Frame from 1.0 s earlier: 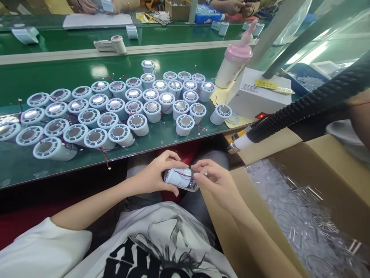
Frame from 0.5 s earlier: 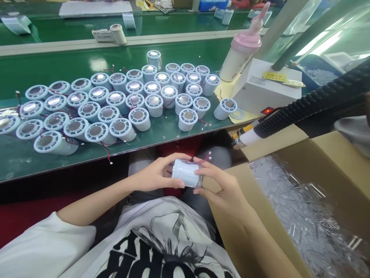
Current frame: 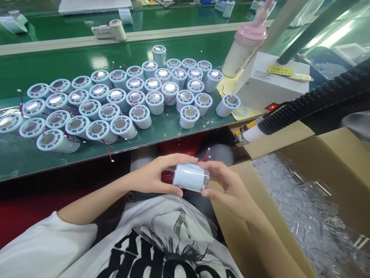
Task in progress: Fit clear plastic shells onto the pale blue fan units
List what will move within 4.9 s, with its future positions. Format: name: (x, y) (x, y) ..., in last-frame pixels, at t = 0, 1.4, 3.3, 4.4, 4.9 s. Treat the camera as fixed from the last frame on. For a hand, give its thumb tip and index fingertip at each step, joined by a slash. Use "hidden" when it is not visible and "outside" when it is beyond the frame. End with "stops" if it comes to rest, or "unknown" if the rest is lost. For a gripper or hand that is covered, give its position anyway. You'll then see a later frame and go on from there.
pale blue fan unit: (188, 177) (189, 178) (222, 45) stops
clear plastic shell: (195, 178) (195, 179) (221, 48) stops
pale blue fan unit: (189, 117) (189, 117) (189, 117) (180, 169) (184, 164)
clear plastic shell: hidden hidden hidden (203, 162) (200, 170)
left hand: (181, 198)/(199, 160) (181, 195)/(198, 164) (189, 64)/(169, 73) (189, 167)/(192, 164) (192, 174)/(193, 158)
right hand: (200, 191)/(200, 168) (205, 165)/(193, 181) (256, 177)/(257, 169) (203, 167)/(193, 160) (194, 176)/(195, 177)

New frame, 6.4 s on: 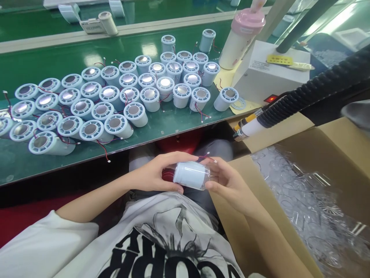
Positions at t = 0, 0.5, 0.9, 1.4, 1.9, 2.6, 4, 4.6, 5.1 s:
pale blue fan unit: (190, 175) (200, 160) (230, 149) (226, 163) (224, 177) (215, 174) (216, 21) stops
clear plastic shell: (197, 176) (206, 163) (238, 152) (240, 165) (237, 180) (223, 175) (215, 25) stops
pale blue fan unit: (199, 99) (199, 99) (199, 99) (199, 99) (199, 99) (199, 99) (199, 99) (191, 154) (194, 164)
clear plastic shell: hidden hidden hidden hidden hidden hidden hidden (226, 167) (212, 167)
left hand: (182, 194)/(197, 158) (195, 174)/(203, 141) (228, 150)/(231, 137) (203, 179)/(225, 150) (198, 192)/(224, 156) (198, 191)/(212, 155) (189, 78)/(199, 64) (205, 140)/(203, 146) (198, 182)/(203, 155)
right hand: (204, 181)/(202, 167) (216, 161)/(210, 157) (241, 152)/(229, 149) (240, 155)/(223, 165) (238, 169)/(222, 176) (210, 193)/(215, 167) unknown

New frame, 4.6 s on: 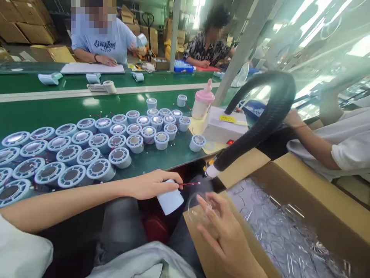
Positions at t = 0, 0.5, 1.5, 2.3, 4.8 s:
pale blue fan unit: (170, 198) (174, 208) (174, 217) (175, 221) (182, 104)
clear plastic shell: (201, 211) (189, 211) (182, 219) (180, 223) (181, 106)
left hand: (180, 185)/(181, 189) (177, 230)/(182, 198) (168, 244)/(182, 198) (165, 246)/(182, 203) (171, 150)/(159, 141)
right hand: (205, 222)/(200, 198) (188, 207)/(187, 220) (184, 235)/(185, 207) (190, 207)/(187, 215) unknown

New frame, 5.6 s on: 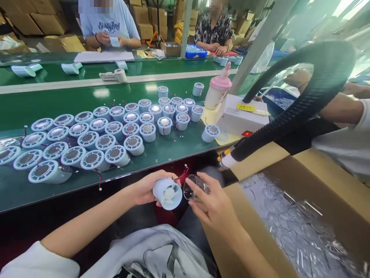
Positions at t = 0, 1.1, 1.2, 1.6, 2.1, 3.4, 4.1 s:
pale blue fan unit: (168, 193) (183, 196) (184, 198) (186, 201) (208, 178) (194, 206) (191, 207)
clear plastic shell: (195, 188) (194, 199) (194, 200) (196, 204) (209, 181) (199, 208) (196, 211)
left hand: (174, 177)/(178, 185) (181, 211)/(188, 181) (181, 216)/(190, 181) (180, 220)/(193, 184) (208, 178)/(210, 162) (185, 225)/(207, 189) (181, 226)/(203, 190)
right hand: (194, 200)/(185, 181) (192, 213)/(189, 192) (193, 216)/(191, 188) (195, 216)/(195, 191) (212, 190)/(219, 180) (206, 223)/(208, 194) (208, 209)/(205, 197)

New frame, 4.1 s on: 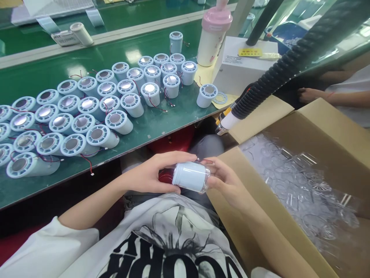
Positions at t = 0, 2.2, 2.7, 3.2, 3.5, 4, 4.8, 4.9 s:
pale blue fan unit: (189, 176) (192, 27) (192, 27) (192, 27) (192, 27) hidden hidden hidden
clear plastic shell: (195, 178) (192, 30) (192, 30) (192, 30) (192, 30) hidden hidden hidden
pale blue fan unit: (151, 94) (151, 94) (151, 94) (154, 95) (166, 178) (169, 167) (181, 165) (182, 162)
clear plastic shell: hidden hidden hidden (246, 166) (191, 154) (193, 160) (192, 164) (190, 163)
pale blue fan unit with clear shell: (176, 42) hidden hidden (135, 41) stops
right hand: (204, 176)/(201, 165) (251, 135)/(250, 136) (257, 150)/(258, 155) (252, 161)/(242, 148) (189, 165)/(176, 146) (187, 168)/(184, 155) (196, 158)/(198, 167) (190, 175)/(187, 160)

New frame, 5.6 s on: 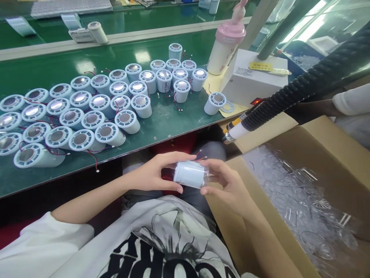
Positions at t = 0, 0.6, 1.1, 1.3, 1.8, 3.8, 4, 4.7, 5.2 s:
pale blue fan unit: (189, 174) (190, 176) (189, 177) (190, 177) (189, 174) (205, 41) stops
clear plastic shell: (197, 175) (196, 177) (194, 178) (194, 178) (193, 175) (204, 44) stops
pale blue fan unit: (141, 106) (141, 106) (141, 106) (141, 106) (141, 106) (140, 108) (148, 124) (176, 171) (184, 168)
clear plastic shell: hidden hidden hidden hidden hidden (251, 160) (242, 160) (197, 159) (200, 170)
left hand: (183, 194)/(197, 156) (180, 194)/(196, 160) (178, 194)/(195, 161) (180, 194)/(197, 164) (181, 190)/(194, 154) (152, 115)/(142, 105) (157, 128)/(154, 117) (184, 168)/(187, 168) (186, 186)/(195, 158)
right hand: (199, 188)/(200, 166) (202, 174)/(199, 167) (202, 160)/(192, 176) (202, 157)/(195, 192) (196, 190)/(194, 164) (253, 156)/(262, 160) unknown

